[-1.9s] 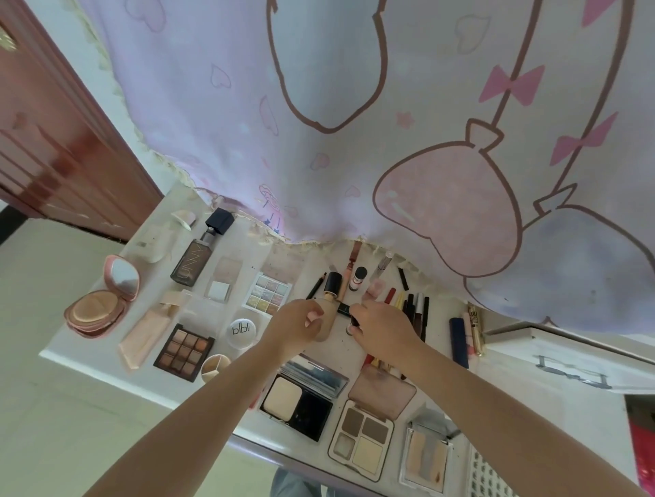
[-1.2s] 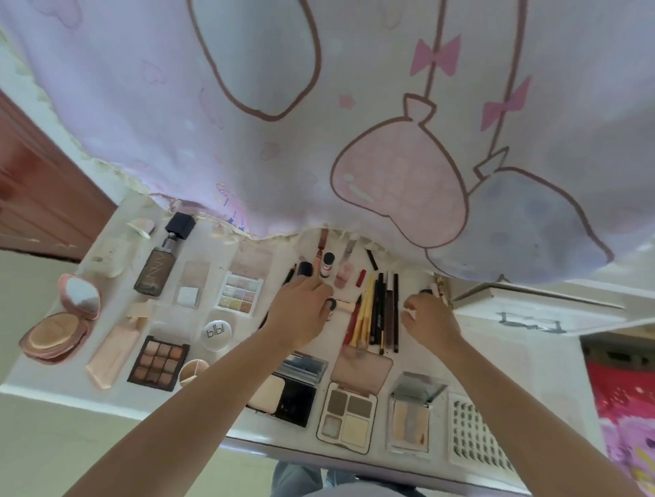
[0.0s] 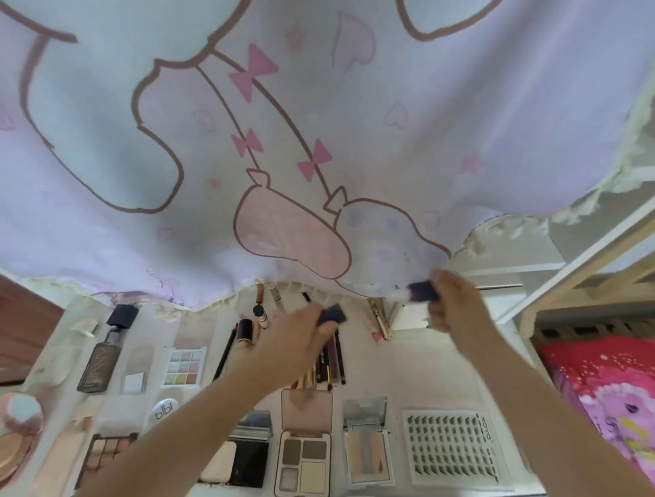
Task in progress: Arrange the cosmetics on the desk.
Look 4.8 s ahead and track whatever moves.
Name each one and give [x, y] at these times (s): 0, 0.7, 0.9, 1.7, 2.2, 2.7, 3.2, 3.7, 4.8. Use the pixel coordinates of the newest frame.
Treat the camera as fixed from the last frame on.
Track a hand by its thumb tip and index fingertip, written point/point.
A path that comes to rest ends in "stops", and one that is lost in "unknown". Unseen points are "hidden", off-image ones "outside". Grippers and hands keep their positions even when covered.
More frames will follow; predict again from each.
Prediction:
navy blue cosmetic stick: [332, 316] [357, 308] [348, 319] [341, 348] [358, 343] [352, 354] stops
slim pink cosmetic tube: [372, 328] [372, 328] [372, 328] [372, 328] [372, 328] [372, 328] [363, 330] [374, 358] [384, 354]
left hand: [337, 318]/[330, 321] [343, 312]/[342, 304] [337, 321]/[339, 309] [330, 338]/[327, 330] [352, 324]/[349, 334] [348, 317]/[340, 320] [351, 317]/[352, 297] [338, 321]/[340, 347] [363, 341]/[369, 343]
right hand: [428, 276]/[427, 289] [383, 283]/[375, 300] [370, 296]/[363, 313] [356, 364]/[348, 352] [362, 360]/[367, 368] [370, 332]/[373, 324] [364, 333]/[367, 341] [392, 358]/[388, 364] [394, 356]/[395, 360]

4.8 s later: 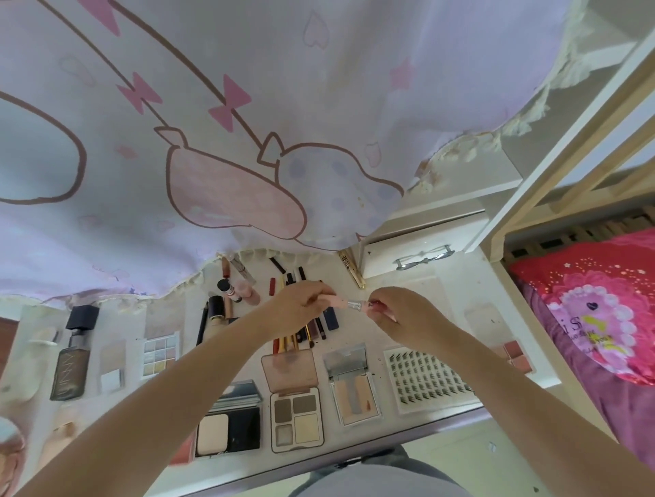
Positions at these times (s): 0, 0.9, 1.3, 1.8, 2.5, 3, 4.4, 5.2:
slim pink cosmetic tube: [353, 304] [339, 302] stops
gold mascara tube: [352, 270] [352, 270] [347, 272] [377, 271] [315, 201] [269, 158] [254, 138] [289, 186]
left hand: [330, 296]/[339, 295] [325, 283]/[337, 275] [309, 288]/[319, 269] [358, 278]/[358, 266] [308, 211]/[297, 234] [260, 154]/[244, 151] [210, 126]/[222, 171] [250, 194]/[254, 201]
right hand: [363, 304]/[366, 307] [353, 275]/[361, 269] [348, 276]/[357, 283] [396, 255]/[398, 262] [327, 138]/[370, 178] [292, 121]/[274, 115] [292, 153]/[259, 104] [325, 178]/[303, 163]

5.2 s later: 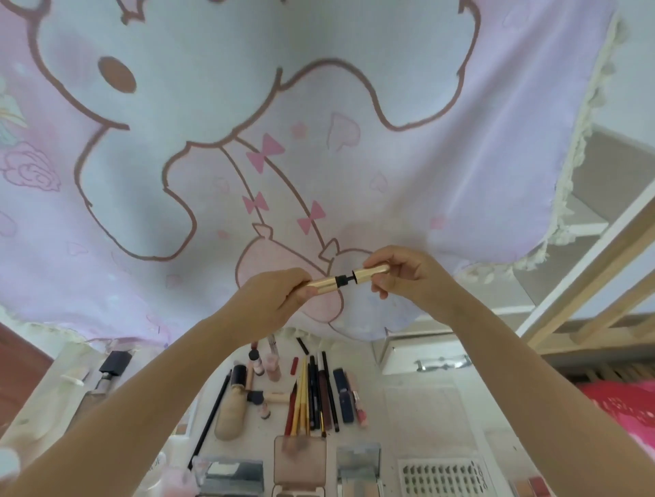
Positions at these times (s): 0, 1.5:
gold mascara tube: [345, 280] [375, 375]
left hand: [316, 281]/[314, 286] [373, 399]/[364, 392]
right hand: [373, 278]/[362, 266] [415, 418]/[404, 402]

